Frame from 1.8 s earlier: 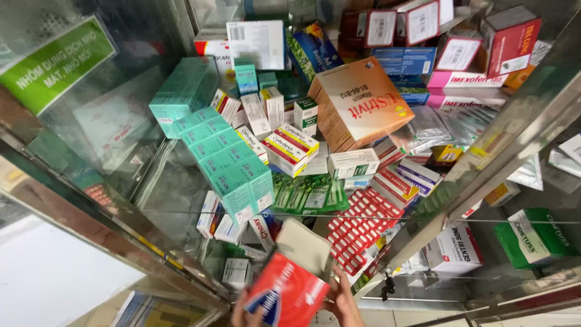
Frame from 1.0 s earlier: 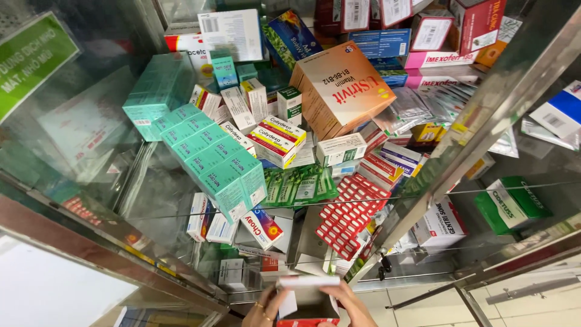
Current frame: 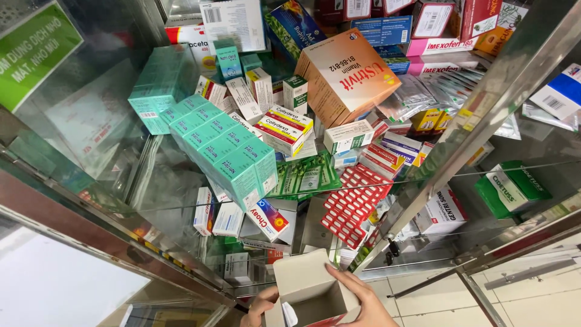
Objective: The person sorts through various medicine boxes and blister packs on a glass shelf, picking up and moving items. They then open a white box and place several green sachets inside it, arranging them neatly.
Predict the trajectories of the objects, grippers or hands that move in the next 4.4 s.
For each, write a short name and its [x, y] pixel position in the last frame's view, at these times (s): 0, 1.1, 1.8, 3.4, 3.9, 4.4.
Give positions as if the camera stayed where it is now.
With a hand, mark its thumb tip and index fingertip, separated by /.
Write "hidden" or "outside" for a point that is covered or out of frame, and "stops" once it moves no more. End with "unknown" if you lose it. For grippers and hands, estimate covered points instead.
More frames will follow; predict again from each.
red Panadol Extra box: [310, 295] [273, 290] [265, 304] [336, 312] [396, 305] [363, 293]
red blister pack of white tablets: [345, 229] [345, 229] [312, 288] [364, 311] [370, 301] [374, 294]
left hand: [279, 309]/[274, 303] [239, 289]/[240, 278] outside/[250, 295] [310, 314]/[308, 300] unknown
right hand: [332, 321]/[328, 267] [336, 255]/[349, 224] [329, 291]/[323, 278] [371, 309]/[370, 290] [426, 312]/[405, 288] [405, 229]/[404, 217]

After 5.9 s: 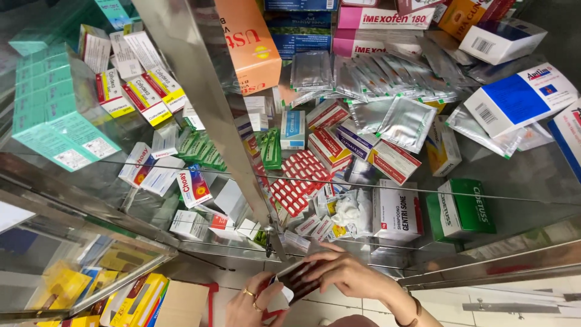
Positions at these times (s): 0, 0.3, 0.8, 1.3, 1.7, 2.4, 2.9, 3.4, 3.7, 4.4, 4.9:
red Panadol Extra box: [292, 282] [295, 281] [284, 278] [284, 276] [286, 276] [295, 275] [284, 264] [284, 272] [283, 270] [280, 268] [284, 273]
red blister pack of white tablets: [301, 277] [299, 278] [287, 274] hidden hidden hidden hidden hidden hidden hidden hidden
red blister pack of white tablets: [289, 197] [289, 197] [303, 196] [313, 259] [304, 267] [295, 273] [283, 262] hidden hidden hidden hidden
red blister pack of white tablets: hidden hidden hidden hidden hidden [301, 177] [313, 196] [300, 254] [288, 265] [282, 265] hidden
red blister pack of white tablets: hidden hidden hidden hidden hidden hidden hidden [285, 195] [285, 195] [299, 197] [306, 256]
left hand: [285, 308]/[279, 284] [282, 309]/[277, 286] [271, 310]/[265, 286] [273, 304]/[272, 279] [279, 304]/[277, 280] [278, 310]/[276, 286] [267, 291]/[265, 275] [271, 303]/[271, 277] [273, 301]/[269, 278] [268, 306]/[263, 279] [274, 306]/[277, 278]
right hand: [330, 281]/[324, 290] [308, 215]/[311, 206] [313, 208]/[324, 199] [328, 257]/[329, 251] [321, 261]/[318, 251] [298, 189]/[313, 178] [323, 204]/[326, 195] [312, 247]/[314, 229] [298, 248]/[302, 223] [306, 205]/[314, 193] [313, 252]/[311, 240]

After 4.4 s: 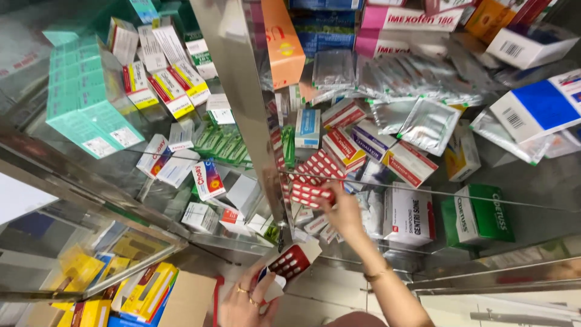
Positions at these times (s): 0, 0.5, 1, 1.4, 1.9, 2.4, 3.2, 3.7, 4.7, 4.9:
red Panadol Extra box: [289, 265] [292, 270] [296, 267] [293, 263] [292, 266] [317, 273] [314, 258] [315, 273] [286, 271] [289, 273]
red blister pack of white tablets: [310, 194] [316, 255] [299, 265] [295, 261] hidden hidden hidden hidden hidden hidden
red blister pack of white tablets: hidden [308, 184] [308, 184] [310, 182] [329, 246] [326, 268] [318, 270] [313, 272] hidden hidden
red blister pack of white tablets: hidden hidden hidden hidden hidden hidden [308, 189] [304, 180] [307, 257] [298, 264]
left hand: [274, 302]/[271, 275] [281, 303]/[286, 275] [281, 301]/[280, 275] [280, 301]/[274, 277] [285, 298]/[277, 277] [309, 303]/[308, 279] [338, 282]/[340, 279] [296, 292]/[299, 275] [283, 297]/[280, 270] [283, 299]/[282, 271]
right hand: [317, 203]/[326, 191] [323, 251]/[321, 239] [309, 200]/[324, 184] [312, 197]/[327, 178] [346, 243]/[340, 230] [330, 262]/[335, 234] [363, 259]/[355, 246] [311, 187]/[324, 170] [318, 267]/[316, 253] [310, 270]/[305, 256]

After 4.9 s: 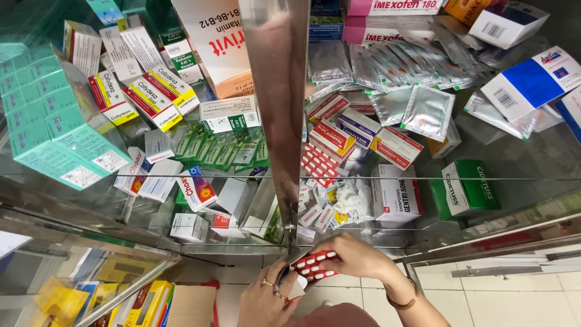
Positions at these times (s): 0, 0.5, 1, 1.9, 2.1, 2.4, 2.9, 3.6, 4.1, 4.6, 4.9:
red Panadol Extra box: [300, 272] [308, 268] [305, 263] [308, 263] [306, 266] [312, 262] stops
red, white and yellow Pharmox box: [331, 141] [331, 141] [381, 160] [393, 173] stops
red blister pack of white tablets: hidden [316, 167] [316, 167] [340, 188] [337, 250] [322, 257] [314, 259] [312, 261] [311, 262] hidden hidden
red blister pack of white tablets: hidden hidden [325, 153] [325, 153] [325, 153] [325, 153] [325, 153] [325, 178] [332, 188] [325, 257] [316, 260]
left hand: [297, 299]/[293, 272] [294, 298]/[291, 272] [292, 294]/[287, 267] [297, 293]/[291, 269] [301, 292]/[297, 267] [306, 291]/[301, 267] [299, 292]/[294, 267] [298, 294]/[293, 269] [296, 295]/[291, 271] [301, 295]/[296, 270] [301, 294]/[296, 271]
right hand: [321, 267]/[314, 254] [326, 171]/[353, 148] [379, 173]/[399, 153] [351, 194]/[356, 181] [353, 245]/[348, 230] [331, 250]/[327, 236] [326, 170]/[338, 155] [336, 192]/[343, 174] [341, 198]/[344, 184] [333, 259]/[324, 246] [329, 203]/[331, 196]

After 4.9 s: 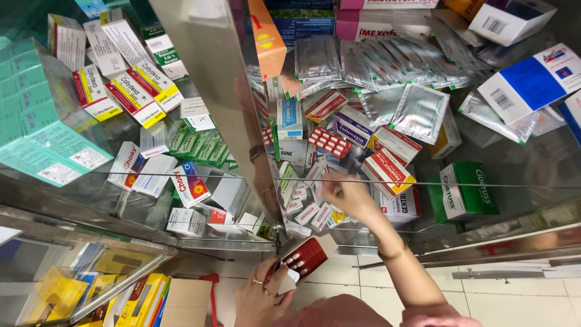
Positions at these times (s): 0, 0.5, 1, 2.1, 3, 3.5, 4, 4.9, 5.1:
red Panadol Extra box: [302, 260] [303, 257] [308, 257] [320, 262] [325, 262] [335, 242] [356, 200] [340, 197] [342, 200]
red blister pack of white tablets: [330, 143] [311, 156] [324, 209] [324, 253] hidden hidden hidden hidden hidden
red blister pack of white tablets: hidden [323, 149] [323, 149] [320, 162] [352, 236] [369, 219] [384, 186] hidden hidden
left hand: [291, 289]/[285, 266] [288, 289]/[282, 264] [295, 287]/[286, 263] [305, 292]/[301, 262] [317, 284]/[311, 254] [340, 260]/[316, 231] [341, 225]/[317, 204] [333, 220]/[318, 198] [318, 212]/[304, 190]
right hand: [322, 199]/[324, 192] [324, 172]/[325, 159] [344, 221]/[342, 219] [324, 181]/[329, 163] [370, 265]/[350, 248] [353, 258]/[340, 237] [334, 237]/[334, 207] [366, 192]/[361, 183] [365, 193]/[359, 175]

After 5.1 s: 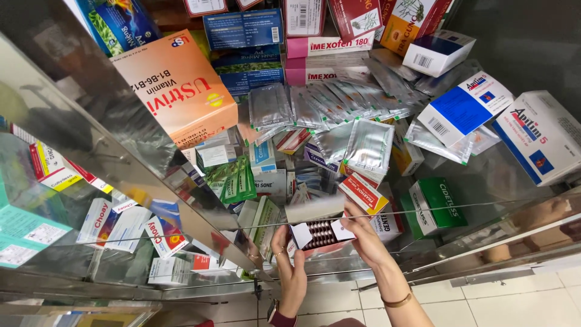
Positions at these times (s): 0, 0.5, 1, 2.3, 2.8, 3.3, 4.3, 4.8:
red Panadol Extra box: [321, 232] [323, 235] [323, 234] [337, 227] [359, 279] outside hidden hidden
left hand: [298, 248]/[282, 227] [310, 243]/[305, 229] [305, 249]/[308, 231] outside/[257, 326] unknown
right hand: [343, 221]/[336, 204] [350, 230]/[336, 219] [341, 238]/[331, 226] [355, 237]/[360, 217] [370, 266]/[358, 244] [279, 317]/[266, 296] unknown

